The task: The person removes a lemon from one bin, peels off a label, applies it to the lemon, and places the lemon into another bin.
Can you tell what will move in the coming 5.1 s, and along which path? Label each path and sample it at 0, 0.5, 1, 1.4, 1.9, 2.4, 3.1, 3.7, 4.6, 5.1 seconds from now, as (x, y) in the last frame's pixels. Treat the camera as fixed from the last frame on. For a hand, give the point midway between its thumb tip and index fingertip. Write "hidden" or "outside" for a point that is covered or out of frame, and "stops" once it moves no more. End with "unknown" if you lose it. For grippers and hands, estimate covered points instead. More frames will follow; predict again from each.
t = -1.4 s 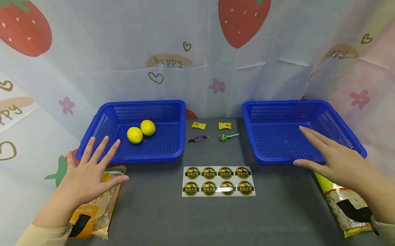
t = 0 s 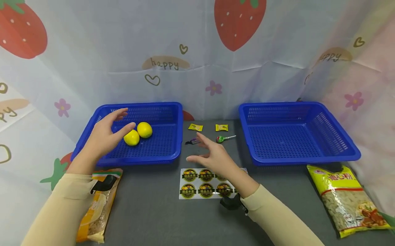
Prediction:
yellow lemon: (144, 130) (144, 130) (144, 130) (144, 130) (144, 130) (145, 130) (144, 122) (143, 115) (156, 126) (171, 138)
left hand: (134, 117) (146, 108) (152, 111) (153, 115) (152, 119) (152, 125) (146, 121) (146, 114) (158, 124) (170, 134)
right hand: (190, 143) (183, 145) (179, 144) (178, 144) (177, 143) (178, 143) (177, 143) (177, 144) (180, 143) (191, 137)

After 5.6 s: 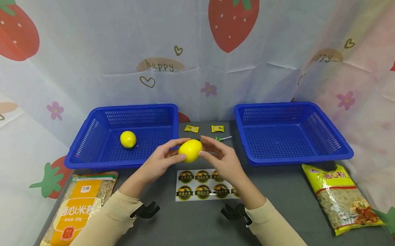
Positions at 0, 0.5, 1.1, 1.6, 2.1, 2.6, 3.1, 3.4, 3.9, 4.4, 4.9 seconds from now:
yellow lemon: (190, 150) (205, 156) (208, 154) stops
round black and gold label: (186, 177) (186, 177) (186, 177) (186, 177) (186, 177) (186, 177) (186, 177) (186, 177) (186, 177) (190, 186) (192, 186)
white sheet of round labels: (211, 184) (211, 184) (211, 184) (211, 184) (211, 184) (211, 184) (211, 184) (211, 184) (211, 184) (216, 191) (218, 192)
left hand: (186, 146) (198, 149) (200, 150) (202, 150) (201, 151) (200, 151) (196, 160) (194, 167) (195, 172) stops
right hand: (198, 143) (207, 151) (210, 149) (211, 149) (211, 150) (212, 149) (214, 149) (213, 153) (207, 165) (203, 170) (204, 177)

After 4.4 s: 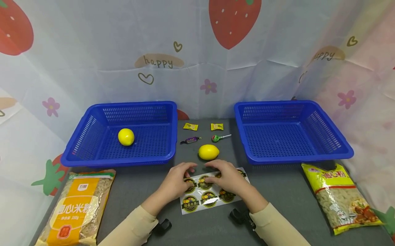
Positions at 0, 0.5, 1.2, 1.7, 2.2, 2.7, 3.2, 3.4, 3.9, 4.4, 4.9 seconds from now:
yellow lemon: (209, 152) (209, 152) (209, 152) (209, 152) (208, 152) (208, 153) (207, 152) (208, 156) (207, 162) stops
round black and gold label: (189, 185) (191, 186) (191, 178) (193, 176) (193, 178) (194, 175) (195, 169) (196, 166) stops
left hand: (193, 171) (194, 173) (191, 173) (191, 169) (192, 168) (194, 165) (197, 162) (198, 160) stops
right hand: (202, 169) (203, 176) (203, 172) (202, 172) (203, 155) (202, 150) (204, 146) (205, 149) (206, 154) stops

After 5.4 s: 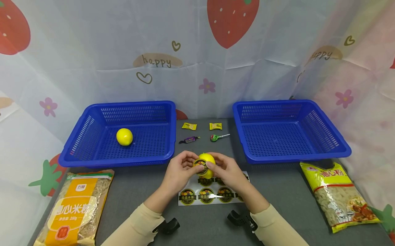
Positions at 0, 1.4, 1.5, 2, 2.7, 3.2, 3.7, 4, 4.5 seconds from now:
yellow lemon: (206, 165) (210, 169) (210, 169) (211, 172) (211, 167) (208, 166) stops
round black and gold label: (200, 167) (209, 168) (209, 168) (211, 171) (210, 167) (208, 166) (209, 168) (208, 169) (209, 165)
right hand: (203, 156) (207, 159) (207, 159) (207, 161) (210, 155) (207, 157) (208, 157) (209, 156) (219, 157)

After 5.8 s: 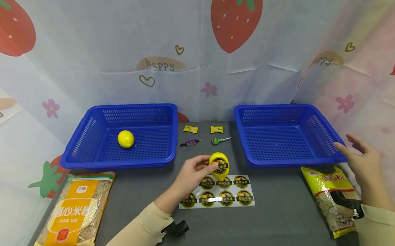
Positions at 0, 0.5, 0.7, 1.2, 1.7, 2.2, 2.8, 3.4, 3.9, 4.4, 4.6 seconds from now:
yellow lemon: (219, 166) (230, 165) (242, 162) (262, 149) (265, 145) (296, 129) stops
round black and gold label: (220, 166) (231, 163) (244, 160) (266, 146) (269, 141) (278, 153) hidden hidden hidden hidden hidden
left hand: (213, 159) (223, 157) (235, 154) (254, 143) (256, 140) (254, 138) (254, 140) (254, 141) (253, 141) (236, 136) (226, 134)
right hand: (330, 136) (326, 143) (327, 143) (329, 144) (329, 143) (329, 144) (329, 144) (331, 142) (328, 135) (294, 134) (282, 135)

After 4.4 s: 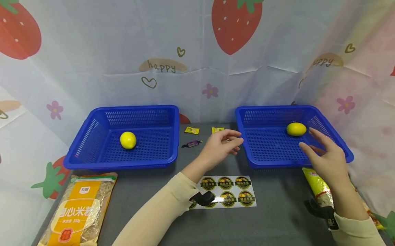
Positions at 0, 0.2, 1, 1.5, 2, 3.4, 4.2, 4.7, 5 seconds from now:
yellow lemon: (128, 140) (128, 140) (128, 140) (128, 140) (128, 140) (129, 132) (143, 122) (160, 131) (173, 137)
left hand: (237, 137) (227, 135) (166, 114) (138, 103) (132, 114) (136, 127) (147, 116) (162, 125) (174, 131)
right hand: (295, 134) (283, 136) (226, 141) (193, 145) (180, 145) (173, 147) (175, 147) (181, 144) (188, 142)

